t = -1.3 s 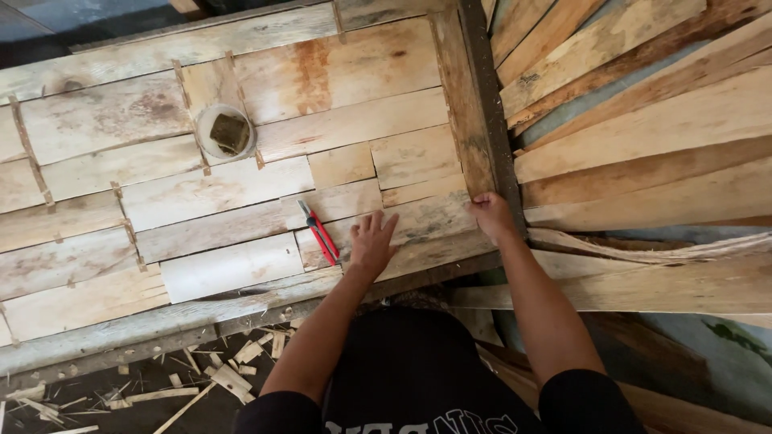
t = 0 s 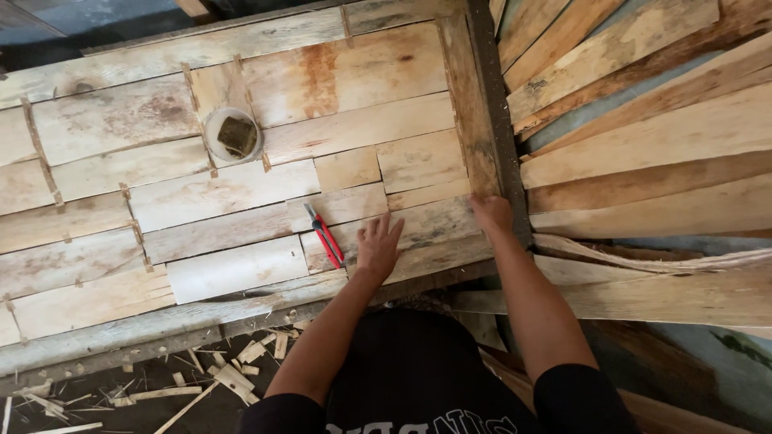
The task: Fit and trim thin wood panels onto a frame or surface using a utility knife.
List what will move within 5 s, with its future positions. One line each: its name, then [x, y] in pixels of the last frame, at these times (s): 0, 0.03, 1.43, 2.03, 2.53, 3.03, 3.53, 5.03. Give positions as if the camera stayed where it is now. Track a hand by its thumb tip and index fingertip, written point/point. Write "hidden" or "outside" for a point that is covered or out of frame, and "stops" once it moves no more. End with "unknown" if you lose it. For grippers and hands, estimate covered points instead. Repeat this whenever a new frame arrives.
red utility knife: [324, 237] [324, 237] [318, 228] [318, 232] [363, 233] [441, 211] [453, 214] [419, 239]
left hand: [401, 253]/[400, 218] [401, 253]/[400, 218] [349, 225]/[343, 220] [333, 247]/[310, 243] [373, 248]/[350, 240] [374, 261]/[354, 233] [363, 262]/[349, 235] [359, 266]/[359, 240]
right hand: [469, 195]/[480, 209] [468, 196]/[480, 210] [471, 227]/[483, 215] [419, 233]/[422, 233] [376, 241]/[377, 235] [431, 216]/[437, 217] [443, 217]/[451, 219] [416, 251]/[419, 244]

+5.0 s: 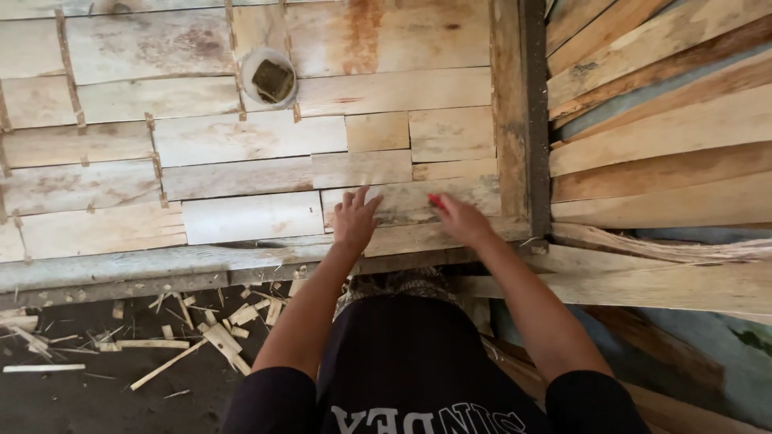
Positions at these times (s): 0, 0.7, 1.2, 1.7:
red utility knife: [438, 203] [444, 226] [449, 222] [450, 226]
left hand: [375, 221]/[379, 195] [386, 222]/[400, 207] [397, 226]/[397, 207] [395, 227]/[402, 210]
right hand: [435, 212]/[437, 207] [445, 230]/[439, 217] [452, 228]/[445, 216] [452, 231]/[445, 219]

